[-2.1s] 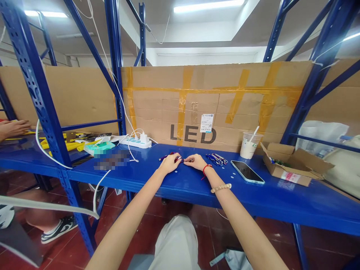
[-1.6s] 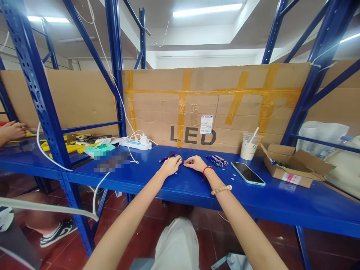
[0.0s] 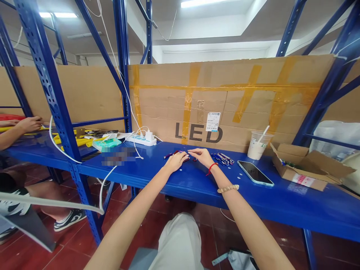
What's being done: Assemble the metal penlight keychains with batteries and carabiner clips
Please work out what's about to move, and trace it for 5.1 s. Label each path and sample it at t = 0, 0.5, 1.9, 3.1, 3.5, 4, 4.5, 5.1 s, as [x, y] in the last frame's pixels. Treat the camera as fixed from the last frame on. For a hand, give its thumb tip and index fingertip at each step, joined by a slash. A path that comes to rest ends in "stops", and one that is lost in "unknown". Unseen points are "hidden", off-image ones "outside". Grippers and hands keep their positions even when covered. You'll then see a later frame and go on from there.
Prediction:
right hand: [189, 153]/[187, 151] [189, 154]/[188, 153] [189, 154]/[192, 160] [190, 156]/[189, 157] [189, 157]/[189, 160] [189, 155]/[190, 159] [190, 152]/[190, 155] [191, 156]/[193, 162]

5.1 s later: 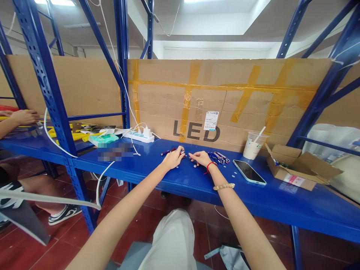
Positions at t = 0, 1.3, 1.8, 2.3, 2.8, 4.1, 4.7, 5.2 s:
red metal penlight keychain: [183, 153] [194, 155] [193, 155] [193, 155] stops

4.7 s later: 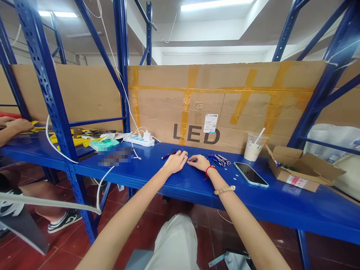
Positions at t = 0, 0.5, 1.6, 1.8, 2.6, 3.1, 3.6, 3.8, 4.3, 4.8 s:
right hand: [188, 162]/[188, 162] [187, 162]/[188, 162] [187, 162]/[187, 162] [187, 162]/[187, 162] [185, 163]/[189, 164] [187, 162]/[187, 162] [187, 161]/[188, 161] [189, 160]/[188, 158] [188, 155]/[187, 154] [188, 153]/[186, 153]

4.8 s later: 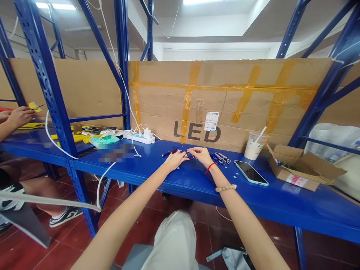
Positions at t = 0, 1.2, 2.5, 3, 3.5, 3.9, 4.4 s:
right hand: [188, 150]/[187, 151] [188, 152]/[188, 154] [188, 153]/[189, 157] [189, 153]/[188, 152] [188, 155]/[188, 156] [187, 156]/[188, 159] [187, 153]/[187, 156]

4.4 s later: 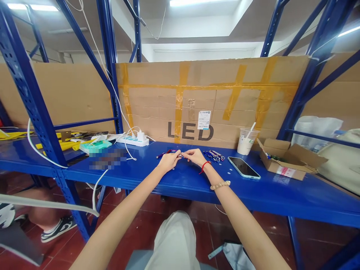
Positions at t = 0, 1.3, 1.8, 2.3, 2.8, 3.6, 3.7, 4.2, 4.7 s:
red metal penlight keychain: [183, 155] [187, 156] [188, 157] [189, 152] hidden hidden hidden hidden hidden
red metal penlight with carabiner clip: hidden [173, 149] [175, 154] [177, 155] [170, 152] [178, 154] stops
left hand: [181, 157]/[180, 155] [175, 150]/[171, 150] [176, 153]/[173, 155] [178, 154]/[175, 160] [173, 148]/[172, 157] [179, 150]/[177, 162] [179, 151]/[178, 162] [182, 154]/[178, 161] [179, 152]/[178, 157]
right hand: [181, 154]/[182, 156] [190, 154]/[188, 152] [184, 158]/[184, 158] [188, 148]/[187, 150] [188, 149]/[186, 146] [181, 157]/[180, 153] [182, 158]/[180, 153] [182, 155]/[181, 150] [184, 151]/[181, 146]

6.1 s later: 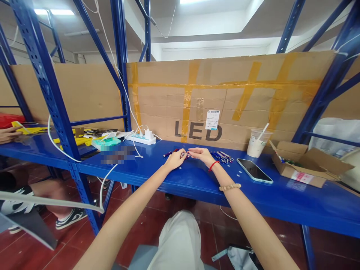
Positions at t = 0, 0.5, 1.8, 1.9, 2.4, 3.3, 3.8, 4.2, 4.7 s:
red metal penlight with carabiner clip: [186, 154] [189, 155] [186, 154] [185, 154] [186, 154] [184, 153] [187, 155] [204, 145] [212, 156]
left hand: [187, 153]/[187, 155] [184, 153]/[185, 155] [185, 154]/[184, 151] [184, 154]/[183, 152] [183, 155]/[183, 153] [182, 154]/[181, 153] [183, 156]/[183, 154] [178, 153]/[175, 152] [173, 153]/[171, 150]
right hand: [189, 154]/[188, 150] [186, 157]/[186, 158] [187, 152]/[184, 153] [186, 152]/[184, 153] [187, 151]/[185, 154] [185, 155]/[182, 152] [185, 155]/[184, 155] [207, 143]/[204, 147] [215, 155]/[214, 153]

